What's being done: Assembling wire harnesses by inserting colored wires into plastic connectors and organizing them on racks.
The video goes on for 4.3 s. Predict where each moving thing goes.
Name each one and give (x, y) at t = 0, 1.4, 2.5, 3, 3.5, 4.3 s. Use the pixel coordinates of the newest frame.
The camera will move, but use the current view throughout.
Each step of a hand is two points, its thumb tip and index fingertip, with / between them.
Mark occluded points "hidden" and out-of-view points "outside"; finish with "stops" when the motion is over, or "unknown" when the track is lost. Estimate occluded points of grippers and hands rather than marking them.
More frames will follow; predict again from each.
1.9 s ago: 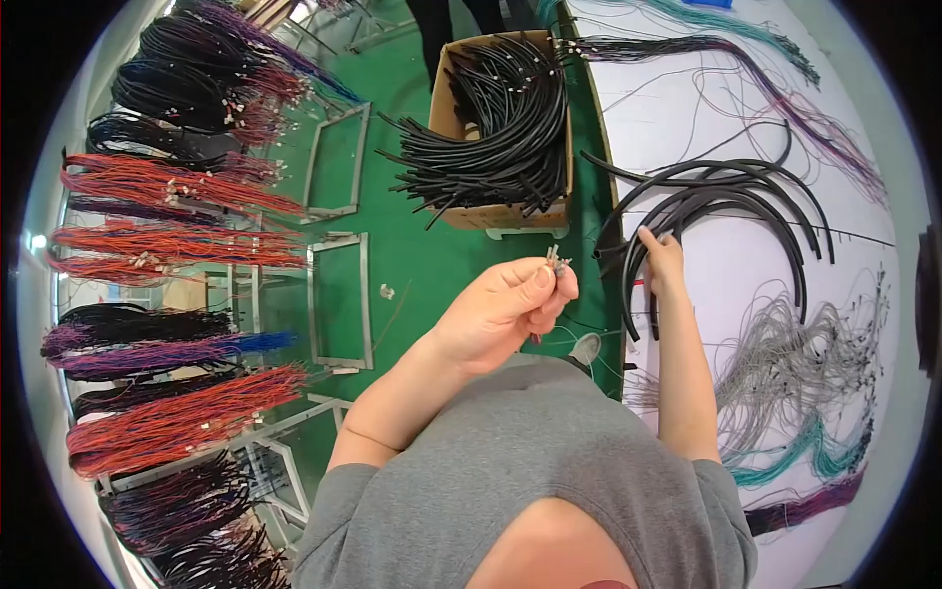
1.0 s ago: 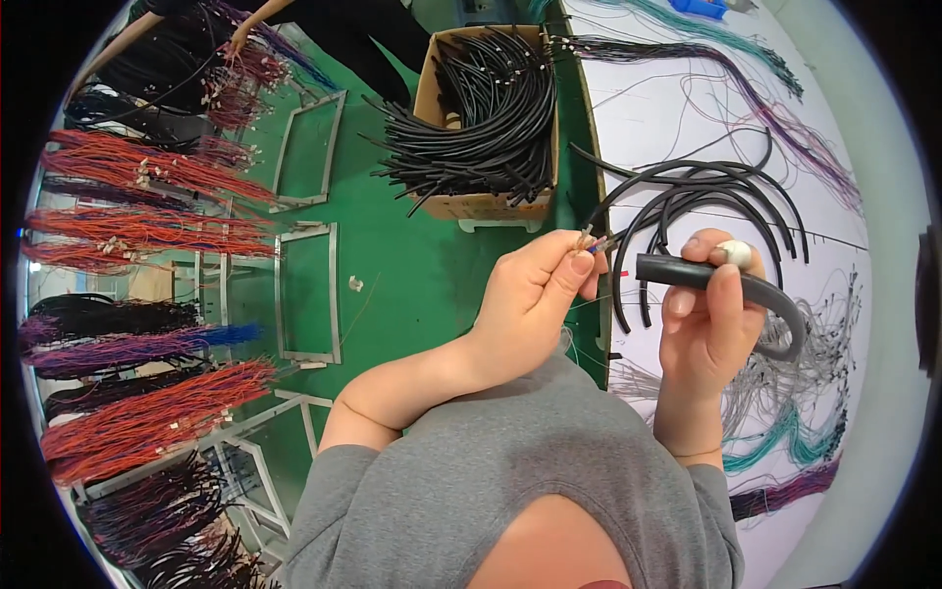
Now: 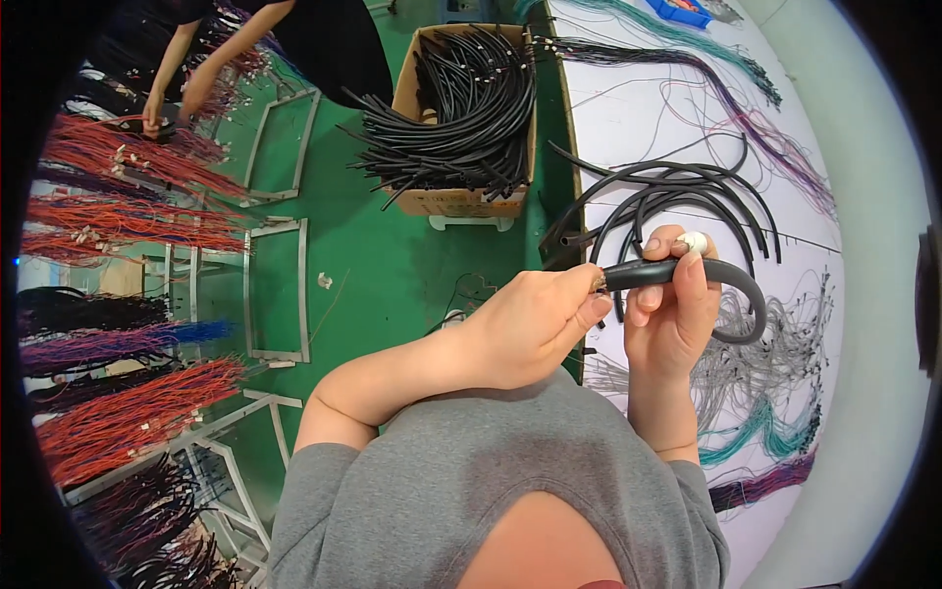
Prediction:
bundle of colored wires: (598, 286) (590, 310) (585, 295) (571, 290) (550, 302) (575, 301)
black sleeve tube: (748, 289) (746, 284) (767, 261) (743, 279) (725, 285) (770, 267)
left hand: (605, 304)/(589, 306) (600, 324)/(579, 316) (585, 284)/(590, 284) (580, 276)/(579, 276) (578, 207)/(597, 271) (557, 313)/(553, 333)
right hand: (698, 260)/(682, 249) (674, 268)/(659, 261) (667, 249)/(649, 257) (651, 254)/(636, 254) (591, 282)/(563, 280) (683, 264)/(634, 283)

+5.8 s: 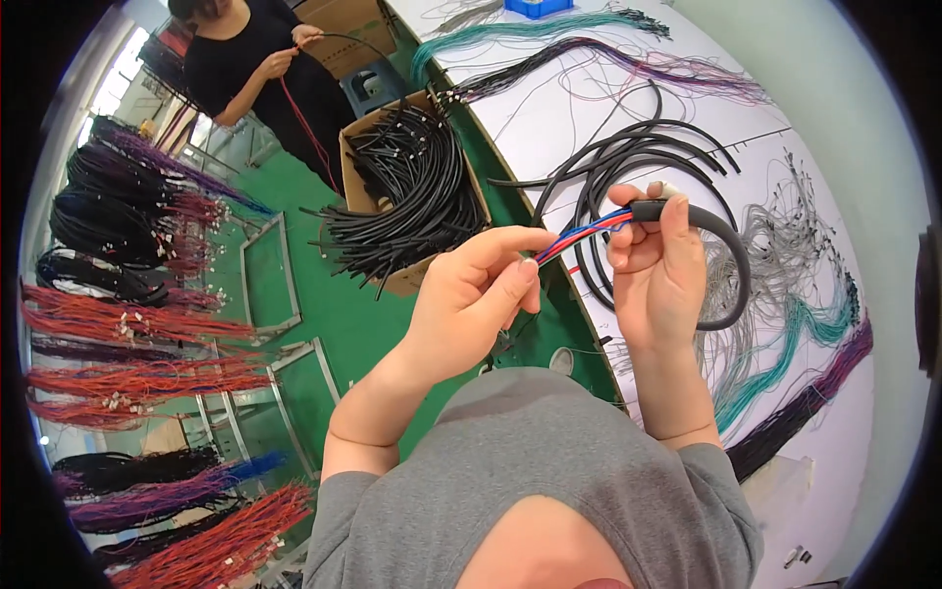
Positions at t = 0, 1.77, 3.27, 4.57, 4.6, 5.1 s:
bundle of colored wires: (567, 240) (563, 224) (579, 246) (566, 244) (567, 245) (509, 336)
black sleeve tube: (733, 244) (746, 168) (744, 194) (733, 226) (733, 227) (675, 251)
left hand: (532, 268)/(551, 244) (547, 246)/(565, 265) (566, 256)/(577, 270) (567, 257)/(562, 241) (564, 255)/(559, 241) (466, 208)/(528, 233)
right hand: (691, 200)/(653, 192) (657, 155)/(627, 163) (622, 211)/(603, 202) (632, 200)/(610, 216) (630, 201)/(608, 217) (506, 285)/(503, 269)

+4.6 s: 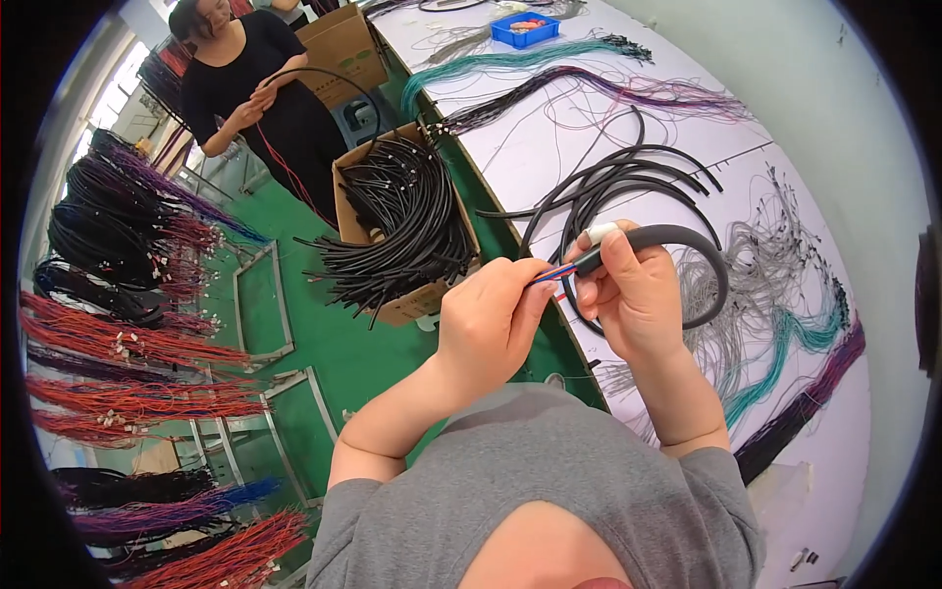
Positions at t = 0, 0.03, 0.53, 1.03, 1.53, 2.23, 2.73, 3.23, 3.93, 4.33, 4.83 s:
bundle of colored wires: (551, 275) (551, 276) (499, 363) (492, 355) (520, 284) (486, 271) (503, 285) (514, 294) (352, 407) (465, 337) (489, 347)
black sleeve tube: (706, 250) (706, 251) (655, 277) (667, 223) (695, 163) (668, 201) (675, 222) (662, 244) (540, 316) (609, 242) (608, 238)
left hand: (552, 287)/(546, 273) (549, 285)/(543, 273) (457, 243)/(515, 266) (493, 319)/(510, 332) (492, 325)/(505, 347) (470, 301)/(474, 262) (499, 297)/(489, 239) (499, 299)/(518, 322) (301, 369)/(315, 386) (467, 323)/(478, 341) (488, 296)/(512, 319)
right hand: (611, 232)/(591, 248) (609, 233)/(588, 248) (495, 315)/(492, 300) (524, 276)/(508, 310) (624, 168)/(598, 211) (573, 200)/(547, 208) (594, 215)/(562, 227) (560, 251)/(531, 264) (652, 252)/(644, 261) (702, 141)/(694, 150) (536, 257)/(526, 275)

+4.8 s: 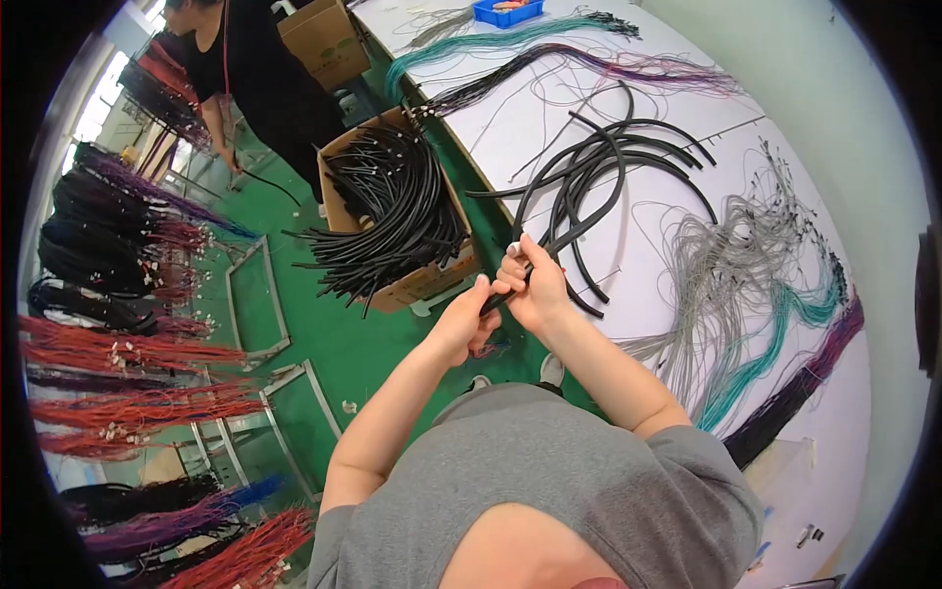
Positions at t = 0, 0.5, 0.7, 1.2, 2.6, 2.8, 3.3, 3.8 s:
bundle of colored wires: (483, 331) (476, 333) (476, 301) (484, 278) (349, 407) (532, 396) (756, 436) (776, 482)
black sleeve tube: (601, 214) (586, 205) (608, 195) (598, 209) (571, 344) (578, 398) (645, 446) (726, 517)
left hand: (479, 278)/(505, 302) (460, 248)/(494, 281) (458, 269)/(488, 307) (468, 287)/(481, 307) (340, 374)/(343, 393) (385, 373)/(377, 373) (640, 457)/(638, 451) (752, 504)/(750, 513)
right hand: (526, 236)/(517, 255) (481, 300)/(476, 280) (501, 254)/(496, 247) (515, 235)/(502, 237) (735, 199)/(717, 195) (713, 302)/(703, 305) (868, 406)/(855, 397) (855, 443)/(840, 434)

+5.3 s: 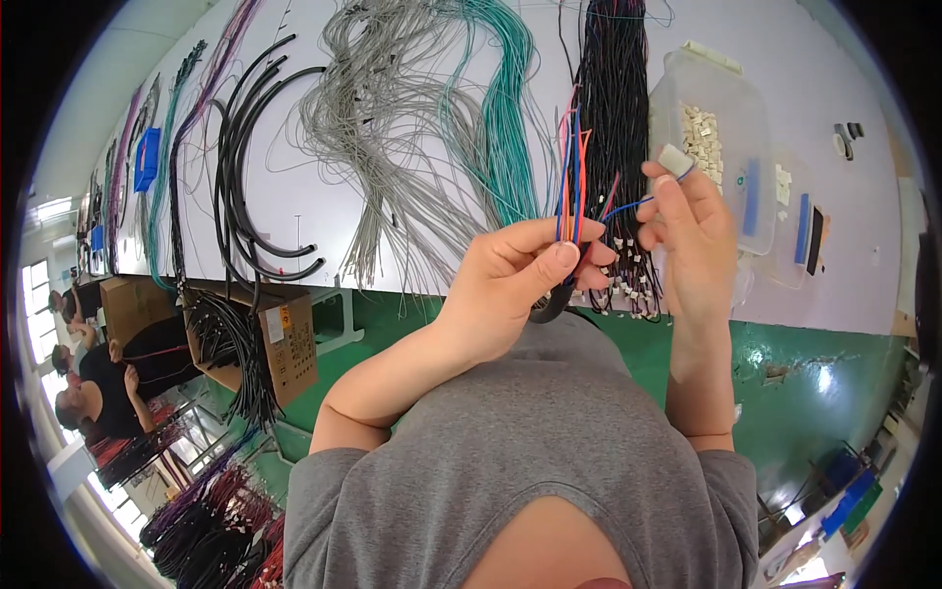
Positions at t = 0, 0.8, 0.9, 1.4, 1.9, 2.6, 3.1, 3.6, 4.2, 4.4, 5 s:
bundle of colored wires: (574, 206) (592, 226) (592, 230) (577, 243) (596, 39) (563, 217) (542, 236) (525, 245) (531, 252) (529, 248) (522, 241)
black sleeve tube: (551, 306) (557, 314) (557, 315) (549, 293) (611, 260) (549, 159) (545, 169) (545, 174) (549, 178) (548, 174) (535, 169)
small white plastic connector: hidden hidden hidden hidden hidden hidden (662, 206) (657, 218) (650, 238) (648, 232) (623, 245)
left hand: (570, 250)/(596, 233) (587, 269)/(605, 271) (586, 270)/(600, 272) (558, 227)/(585, 231) (556, 43)/(586, 87) (600, 231)/(614, 242) (588, 251)/(601, 256) (580, 254)/(580, 245) (576, 268)/(570, 270) (579, 257)/(566, 265) (571, 241)/(560, 258)
right hand: (669, 184)/(653, 166) (608, 244)/(602, 230) (598, 247)/(595, 236) (594, 224)/(596, 216) (658, 10)/outside (691, 203)/(691, 196) (665, 212)/(644, 185) (646, 245)/(628, 234) (670, 243)/(636, 214) (666, 231)/(644, 198) (619, 258)/(634, 231)

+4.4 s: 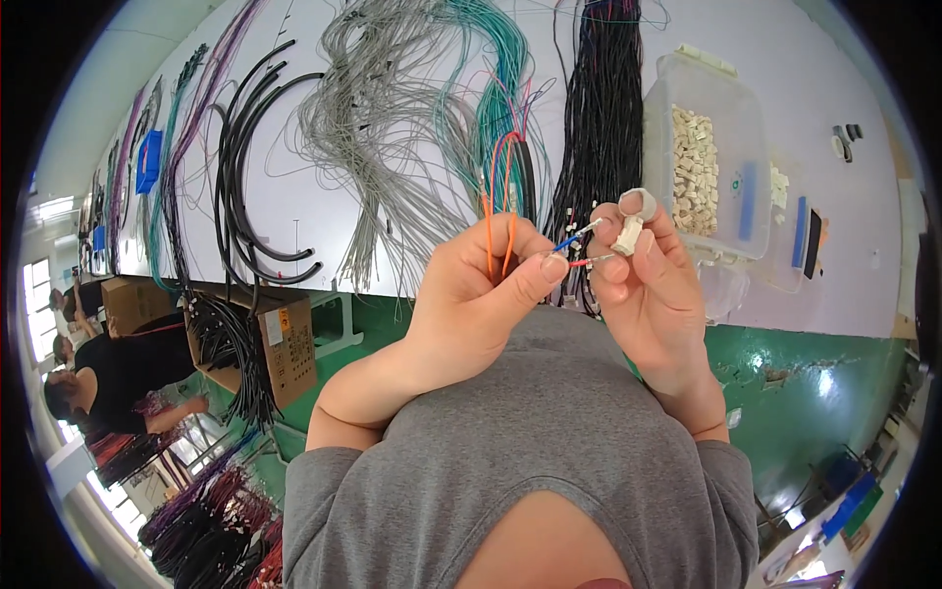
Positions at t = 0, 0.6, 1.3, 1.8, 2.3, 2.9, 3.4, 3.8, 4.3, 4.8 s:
bundle of colored wires: (508, 253) (501, 246) (515, 254) (504, 259) (516, 268) (523, 261) (570, 240) (560, 244) (568, 234) (562, 212)
black sleeve tube: (525, 180) (513, 175) (509, 169) (515, 169) (518, 171) (515, 163) (500, 168) (489, 172) (504, 161) (507, 157)
small white plastic connector: (629, 236) (603, 248) (614, 232) (622, 236) (619, 249) (603, 253) hidden hidden hidden hidden
left hand: (557, 261)/(545, 270) (549, 246)/(540, 262) (559, 274)/(556, 277) (565, 277)/(554, 283) (576, 290)/(566, 293) (576, 278)/(577, 283) (574, 230)/(570, 200) (537, 237)/(537, 244) (553, 229)/(555, 228) (562, 213)/(563, 209)
right hand: (646, 234)/(624, 201) (600, 262)/(613, 234) (633, 231)/(624, 204) (639, 239)/(639, 214) (621, 256)/(640, 235) (601, 259)/(617, 239) (644, 194)/(639, 166) (680, 159)/(647, 153) (598, 201)/(594, 203) (659, 183)/(636, 179)

